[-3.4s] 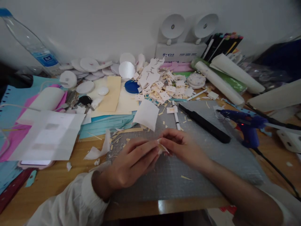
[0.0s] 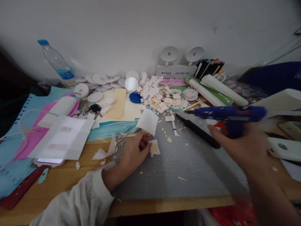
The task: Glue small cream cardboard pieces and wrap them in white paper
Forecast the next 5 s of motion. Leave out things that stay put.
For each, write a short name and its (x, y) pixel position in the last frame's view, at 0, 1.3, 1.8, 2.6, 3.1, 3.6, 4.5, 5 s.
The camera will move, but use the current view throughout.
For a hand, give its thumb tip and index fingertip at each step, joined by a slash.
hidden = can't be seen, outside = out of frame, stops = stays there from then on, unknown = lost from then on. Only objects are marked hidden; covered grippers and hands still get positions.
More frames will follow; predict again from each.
cream cardboard piece with white paper wrap: (154, 148) (155, 148) (155, 148) (154, 148) (154, 147) (153, 149) (155, 153) (155, 154)
blue hot glue gun: hidden (181, 139) (181, 142) (183, 145) (242, 127) (233, 130) stops
left hand: (150, 144)/(150, 138) (150, 144)/(151, 139) (151, 143)/(151, 139) (150, 143)/(150, 139) (149, 142)/(149, 141) (150, 142)/(149, 142) (151, 147)/(148, 147) (152, 149)/(149, 149)

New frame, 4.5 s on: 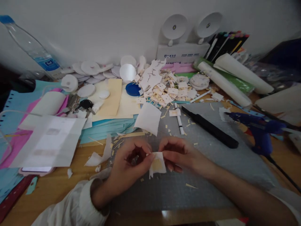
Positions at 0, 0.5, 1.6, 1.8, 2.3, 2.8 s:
left hand: (152, 155)/(148, 156) (153, 156)/(149, 158) (160, 153)/(155, 153) (160, 152)/(156, 157) (156, 148)/(153, 154) (160, 156)/(155, 163)
right hand: (162, 153)/(161, 154) (159, 156)/(160, 154) (158, 154)/(161, 155) (158, 155)/(162, 156) (162, 155)/(169, 166) (161, 162)/(171, 168)

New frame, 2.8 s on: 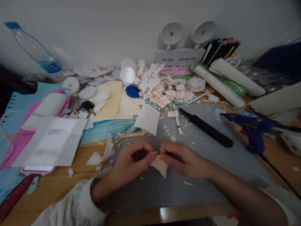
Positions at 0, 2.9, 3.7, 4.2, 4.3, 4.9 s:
cream cardboard piece with white paper wrap: (159, 164) (157, 149) stops
blue hot glue gun: (250, 126) outside (190, 137) (187, 138) (187, 138) (192, 141)
left hand: (159, 154)/(154, 160) (154, 153)/(157, 147) stops
right hand: (160, 159)/(169, 166) (279, 132)/(286, 129) (191, 140)/(192, 130) (189, 139)/(188, 131) (189, 139)/(188, 131) (192, 142)/(192, 135)

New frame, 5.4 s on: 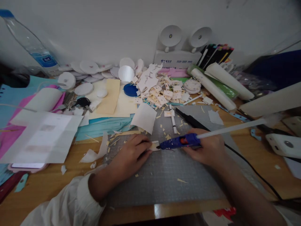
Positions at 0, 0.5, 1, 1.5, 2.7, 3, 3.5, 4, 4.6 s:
cream cardboard piece with white paper wrap: (154, 146) (154, 146) (152, 148) (151, 147) (151, 155) (150, 154) (150, 155) (151, 152) (151, 153)
blue hot glue gun: (183, 142) (216, 130) (247, 132) stops
left hand: (150, 151)/(153, 148) (149, 150)/(153, 145) (149, 152)/(151, 146) (150, 152)/(151, 146) (150, 149)/(150, 152) (150, 150)/(148, 154) (150, 151)/(148, 154) (151, 148)/(150, 151) (151, 147)/(152, 148)
right hand: (184, 141)/(183, 135) (202, 131)/(210, 130) (239, 138)/(247, 142) (275, 204)/(261, 203) (157, 151)/(159, 151) (156, 151)/(158, 151) (153, 152)/(156, 153) (156, 145)/(156, 150) (157, 146)/(153, 151)

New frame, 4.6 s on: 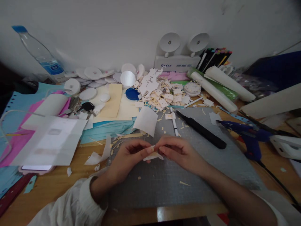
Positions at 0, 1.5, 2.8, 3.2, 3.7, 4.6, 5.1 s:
cream cardboard piece with white paper wrap: (153, 155) (147, 152) (147, 152) (147, 152) (148, 151) (152, 150) (153, 150)
left hand: (153, 149)/(154, 151) (156, 153)/(151, 158) (154, 154)/(149, 159) (155, 154)/(149, 160) (154, 150)/(152, 157) (150, 156)/(147, 150) (150, 147)/(147, 150)
right hand: (159, 148)/(155, 153) (157, 152)/(159, 153) (156, 156)/(158, 155) (155, 156)/(158, 156) (157, 156)/(156, 156) (162, 146)/(161, 148) (157, 146)/(159, 144)

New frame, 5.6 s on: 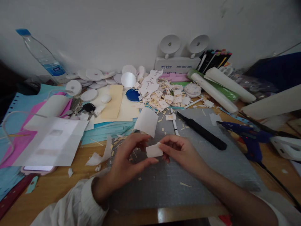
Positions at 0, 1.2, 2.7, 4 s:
cream cardboard piece with white paper wrap: (154, 151) (152, 152) (155, 154) (179, 173)
small white paper sheet: (147, 121) (147, 121) (147, 121) (113, 112)
left hand: (155, 159)/(152, 141) (154, 159)/(154, 147) (155, 160)/(154, 148) (120, 117)/(114, 107)
right hand: (157, 146)/(158, 148) (158, 147)/(159, 146) (157, 152)/(158, 148) (184, 180)/(176, 169)

